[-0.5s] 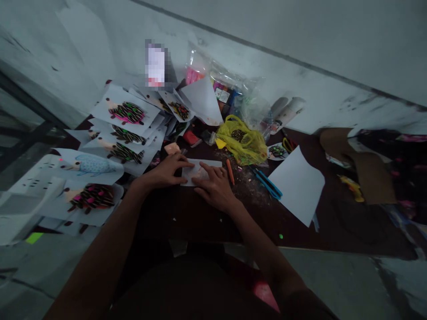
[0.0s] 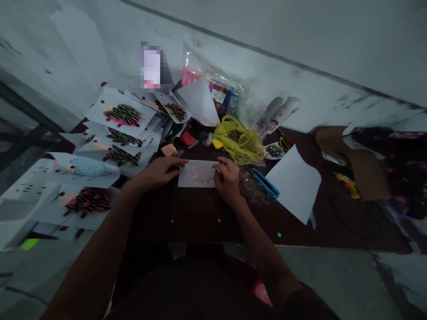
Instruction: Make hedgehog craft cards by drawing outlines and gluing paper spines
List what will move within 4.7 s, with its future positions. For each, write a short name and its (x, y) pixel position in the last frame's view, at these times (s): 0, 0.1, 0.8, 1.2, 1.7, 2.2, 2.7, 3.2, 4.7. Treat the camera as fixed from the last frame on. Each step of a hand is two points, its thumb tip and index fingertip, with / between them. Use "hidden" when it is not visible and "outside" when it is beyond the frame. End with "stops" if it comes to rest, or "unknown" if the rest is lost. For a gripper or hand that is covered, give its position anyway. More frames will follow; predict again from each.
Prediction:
yellow clay in clear wrapper: (218, 143) (218, 143) (218, 143) (218, 143) (218, 143) (216, 142) (226, 141) (208, 156) (194, 158)
left hand: (180, 171)/(188, 163) (180, 162)/(187, 159) (187, 160)/(194, 157) (187, 158)/(194, 157) (185, 154)/(191, 154) (188, 148)/(194, 143) (179, 145)/(185, 138) (211, 158)/(207, 156) (195, 154)/(195, 152)
right hand: (216, 171)/(211, 168) (217, 170)/(212, 170) (221, 167)/(217, 169) (223, 167)/(217, 166) (222, 161)/(218, 163) (214, 145)/(217, 139) (227, 141)/(225, 143) (219, 150)/(214, 153) (203, 160)/(203, 157)

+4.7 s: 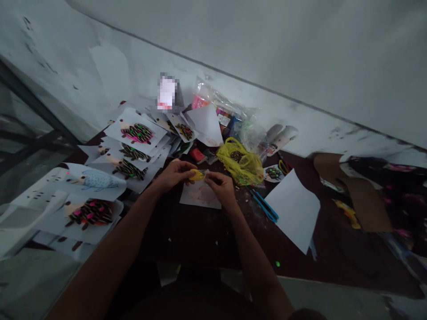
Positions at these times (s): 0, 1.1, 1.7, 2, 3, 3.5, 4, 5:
left hand: (197, 172)/(197, 170) (200, 174)/(196, 170) (200, 171)/(199, 169) (201, 178)/(203, 165) (202, 174)/(201, 169) (202, 175)/(199, 176) (198, 171)/(196, 169) (203, 177)/(200, 178)
right hand: (205, 178)/(204, 175) (209, 175)/(209, 176) (210, 177)/(207, 175) (212, 174)/(217, 175) (201, 179)/(201, 171) (197, 182)/(198, 175) (193, 183)/(196, 168) (199, 181)/(200, 179)

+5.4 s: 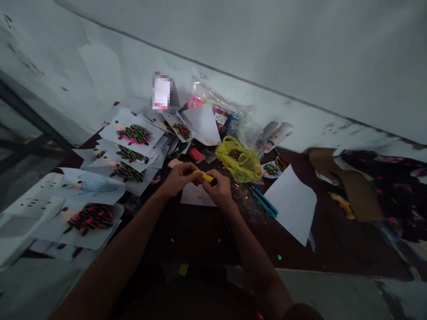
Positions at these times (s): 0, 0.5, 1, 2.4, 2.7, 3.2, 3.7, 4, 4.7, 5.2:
left hand: (204, 173)/(200, 176) (202, 172)/(197, 173) (199, 178)/(197, 176) (191, 180)/(195, 183) (193, 181)/(195, 183) (199, 194)/(200, 186) stops
right hand: (203, 178)/(203, 181) (205, 177)/(206, 178) (199, 181)/(203, 184) (207, 190)/(205, 189) (208, 190)/(206, 191) (207, 186)/(205, 188) (207, 197)/(205, 188) (204, 194)/(202, 187) stops

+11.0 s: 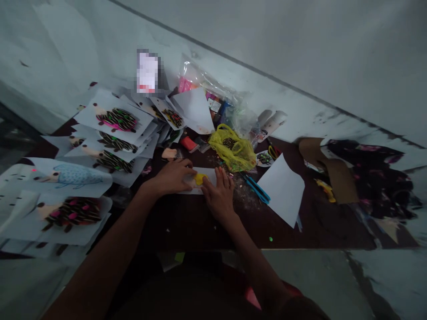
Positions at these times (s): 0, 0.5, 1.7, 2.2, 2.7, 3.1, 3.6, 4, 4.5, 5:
left hand: (190, 185)/(196, 175) (190, 185)/(196, 175) (190, 185)/(196, 176) (190, 185)/(196, 176) (190, 185)/(196, 175) (190, 185)/(197, 176) (190, 185)/(196, 175) (189, 185)/(197, 172) (185, 185)/(197, 171) (172, 172)/(176, 166)
right hand: (204, 187)/(202, 179) (206, 182)/(205, 174) (207, 189)/(206, 179) (202, 191)/(201, 183) (206, 191)/(205, 184) (208, 185)/(207, 177) (204, 186)/(204, 175) (204, 189)/(202, 181) (206, 188)/(204, 181) (209, 169)/(207, 161)

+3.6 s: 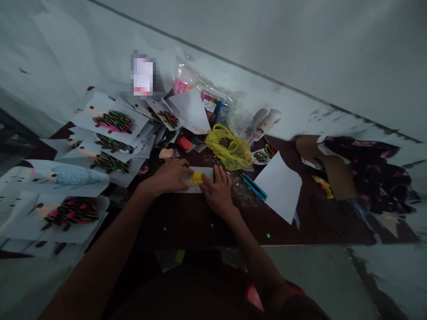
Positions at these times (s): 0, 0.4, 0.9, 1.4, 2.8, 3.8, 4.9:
yellow clay in clear wrapper: hidden hidden hidden (172, 170) (185, 166) (189, 167) (177, 166)
left hand: (187, 184)/(193, 174) (186, 184)/(194, 172) (182, 184)/(193, 170) (169, 172)/(173, 166) (186, 164)/(182, 159) (193, 168)/(191, 168) (181, 163)/(181, 165)
right hand: (201, 184)/(201, 174) (201, 188)/(199, 180) (202, 186)/(201, 179) (205, 167)/(203, 160) (200, 169)/(205, 170) (198, 170)/(194, 164) (205, 168)/(205, 172)

